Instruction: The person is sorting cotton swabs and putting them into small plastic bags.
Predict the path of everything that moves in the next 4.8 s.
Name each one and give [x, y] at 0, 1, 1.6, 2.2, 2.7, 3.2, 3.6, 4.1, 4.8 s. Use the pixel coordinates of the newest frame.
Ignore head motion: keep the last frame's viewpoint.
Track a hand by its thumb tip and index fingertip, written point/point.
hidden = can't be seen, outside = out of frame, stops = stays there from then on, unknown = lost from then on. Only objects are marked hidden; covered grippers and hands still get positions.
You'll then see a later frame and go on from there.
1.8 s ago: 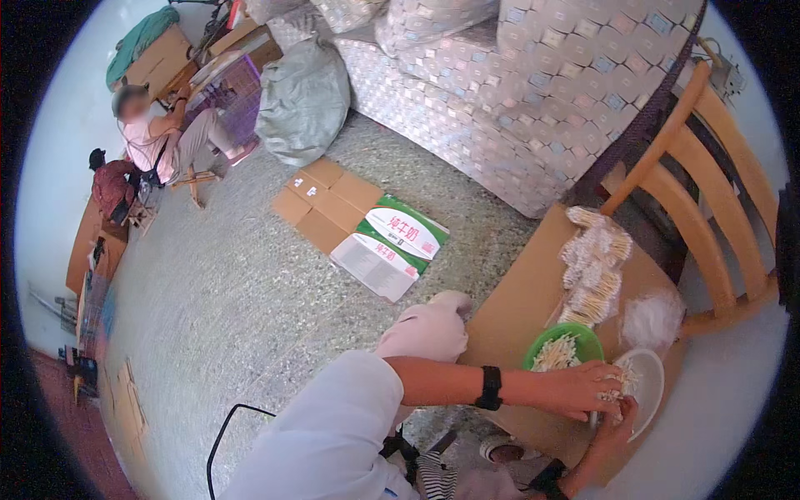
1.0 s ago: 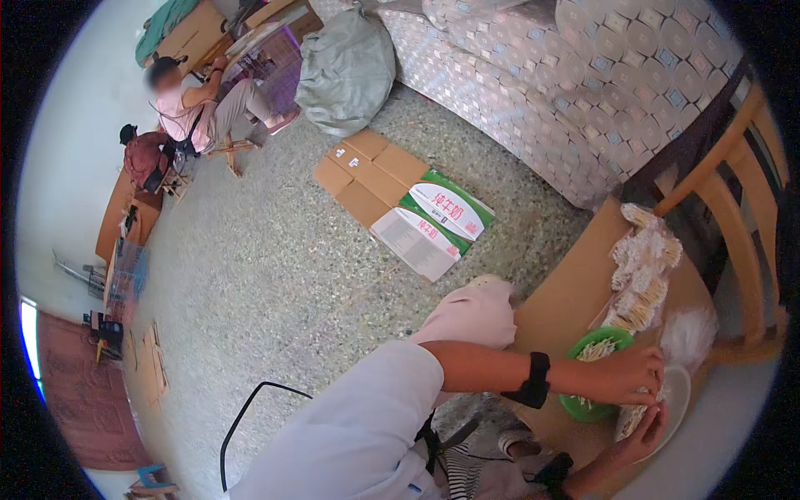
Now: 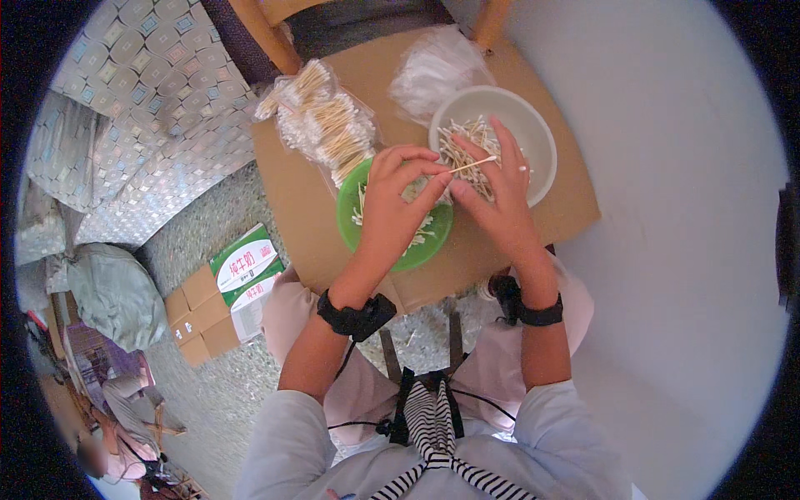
wooden cotton swab: [471, 165] [449, 157] [458, 157] [459, 161] hidden hidden hidden hidden hidden
wooden cotton swab: hidden hidden hidden hidden hidden hidden [426, 171] [455, 163] hidden
left hand: [441, 181]/[438, 173] [422, 174]/[415, 168] [422, 177]/[415, 169] [440, 216]/[420, 133] [428, 210]/[416, 132] [449, 208]/[441, 146] [422, 180]/[419, 171] [427, 183]/[421, 167] [432, 207]/[416, 142]
right hand: [454, 183]/[463, 142] [475, 158]/[471, 148] [476, 165]/[467, 156] [456, 169]/[463, 150] [440, 193]/[435, 182] [495, 153]/[488, 122] [440, 178]/[430, 156] [461, 166]/[458, 153] [440, 185]/[434, 171]

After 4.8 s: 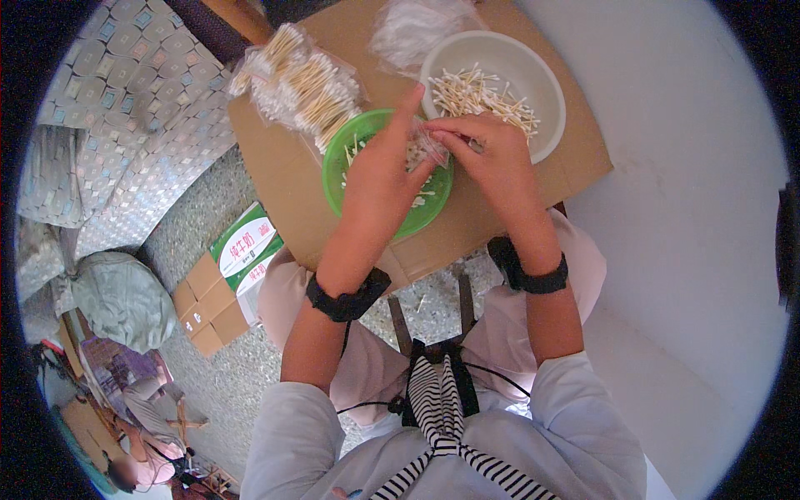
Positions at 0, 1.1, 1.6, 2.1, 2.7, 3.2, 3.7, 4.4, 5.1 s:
small clear plastic bag of cotton swabs: [425, 150] [409, 128] [399, 160] [391, 170] [406, 135] [387, 105] [401, 146] stops
left hand: [437, 163]/[413, 94] [410, 130]/[394, 81] [407, 118]/[425, 131] [401, 117]/[423, 142] [397, 124]/[396, 100] [385, 121]/[380, 91] [417, 192]/[415, 150] [375, 102]/[325, 48] [378, 389]/[380, 377]
right hand: [444, 139]/[435, 124] [391, 156]/[403, 122] [382, 195]/[387, 152] [372, 201]/[390, 169] [377, 185]/[393, 104] [384, 155]/[410, 77] [470, 132]/[481, 82] [486, 107]/[471, 70] [451, 76]/[450, 70]

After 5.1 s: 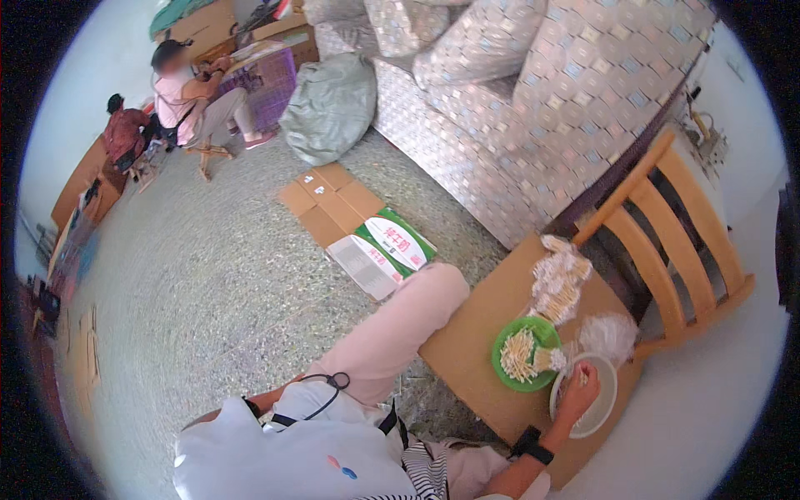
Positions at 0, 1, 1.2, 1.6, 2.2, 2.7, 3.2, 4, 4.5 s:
left hand: [291, 377]/[298, 377] [271, 327]/[273, 336] [266, 326]/[262, 328] [274, 321]/[274, 329] [297, 335]/[291, 343] [276, 263]/[267, 279] [456, 326]/[433, 335] [509, 404]/[477, 416] [542, 393]/[541, 395]
right hand: [577, 371]/[580, 369] [558, 381]/[564, 379] [562, 385]/[567, 384] [569, 383]/[574, 379] [588, 402]/[593, 402] [568, 389]/[573, 386] [584, 411]/[585, 406] outside outside

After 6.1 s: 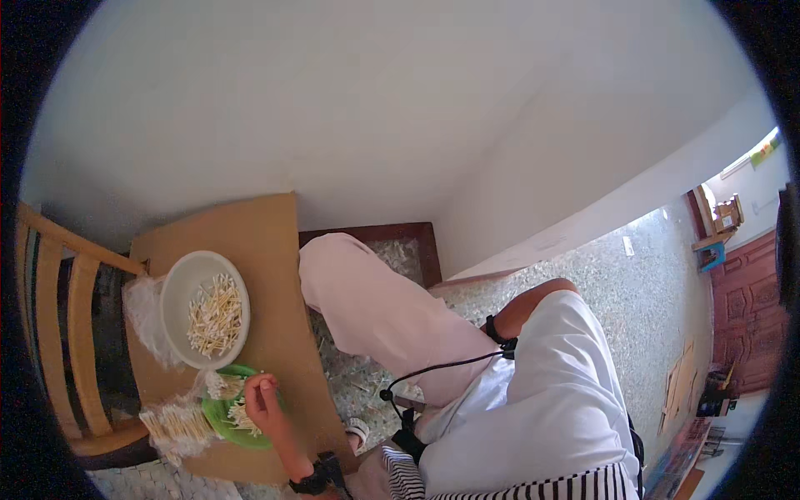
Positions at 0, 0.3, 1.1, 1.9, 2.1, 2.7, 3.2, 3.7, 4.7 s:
left hand: [265, 380]/[272, 383] [272, 371]/[278, 373] [264, 364]/[270, 362] [263, 350]/[270, 349] [252, 350]/[259, 350] [248, 354]/[253, 350] [245, 361]/[250, 358] [246, 354]/[254, 353] [202, 374]/[195, 362]
right hand: [420, 294]/[417, 292] [397, 282]/[395, 280] unknown

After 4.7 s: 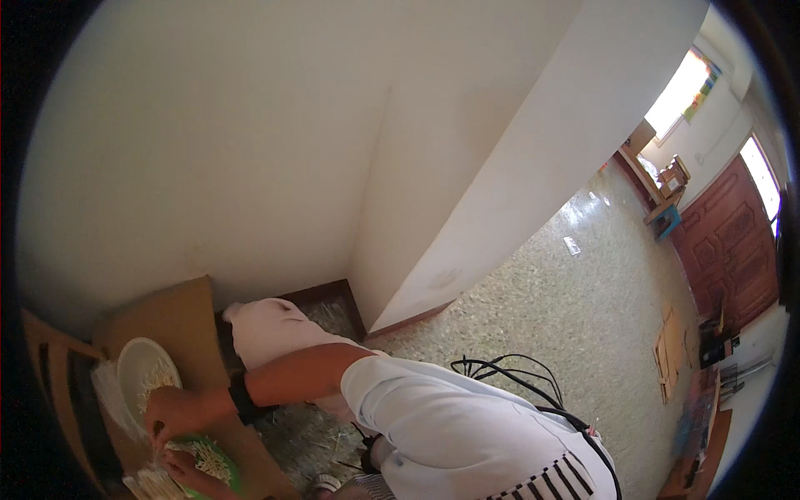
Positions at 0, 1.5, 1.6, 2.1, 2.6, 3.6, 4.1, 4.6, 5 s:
left hand: [173, 445]/[167, 435] [162, 437]/[136, 445] [171, 432]/[142, 436] [174, 437]/[148, 440] [172, 437]/[147, 438] [173, 444]/[139, 451] [175, 446]/[152, 446] [165, 452]/[140, 456] [166, 447]/[145, 445]
right hand: [165, 449]/[159, 441] [141, 398]/[137, 392] [138, 397]/[135, 391] [143, 414]/[138, 406] [142, 405]/[136, 399] [157, 405]/[140, 393] [174, 385]/[136, 368] [143, 380]/[135, 368] [159, 373]/[154, 365]

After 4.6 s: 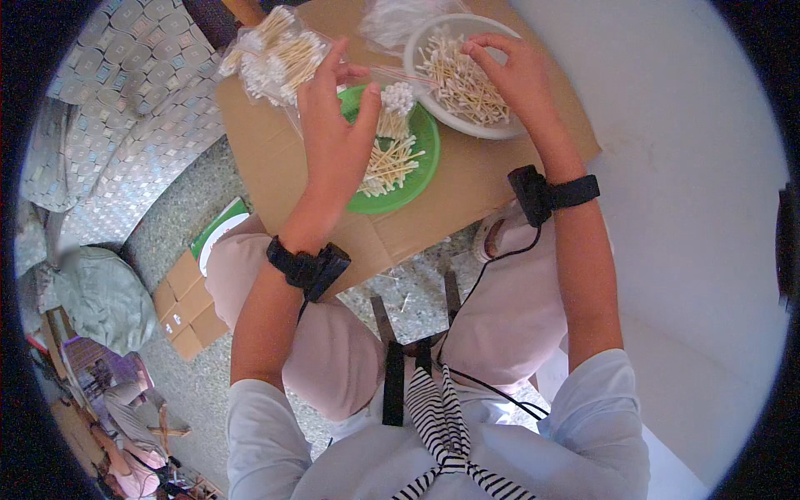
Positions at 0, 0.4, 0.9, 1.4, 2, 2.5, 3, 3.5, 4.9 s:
wooden cotton swab: hidden hidden hidden hidden hidden hidden hidden [436, 84] [384, 65]
left hand: [373, 91]/[349, 46] [384, 94]/[373, 55] [419, 89]/[412, 53] [441, 87]/[432, 56] [464, 110]/[451, 83] [470, 114]/[460, 105] [436, 80]/[420, 83] [456, 83]/[447, 82] [385, 73]/[375, 66]
right hand: [463, 57]/[468, 43] [468, 78]/[473, 70] [512, 65]/[509, 55] [523, 67]/[523, 61] [498, 74]/[490, 67] [492, 76]/[490, 69] [468, 111]/[468, 102] [508, 72]/[502, 67] [411, 101]/[412, 76]

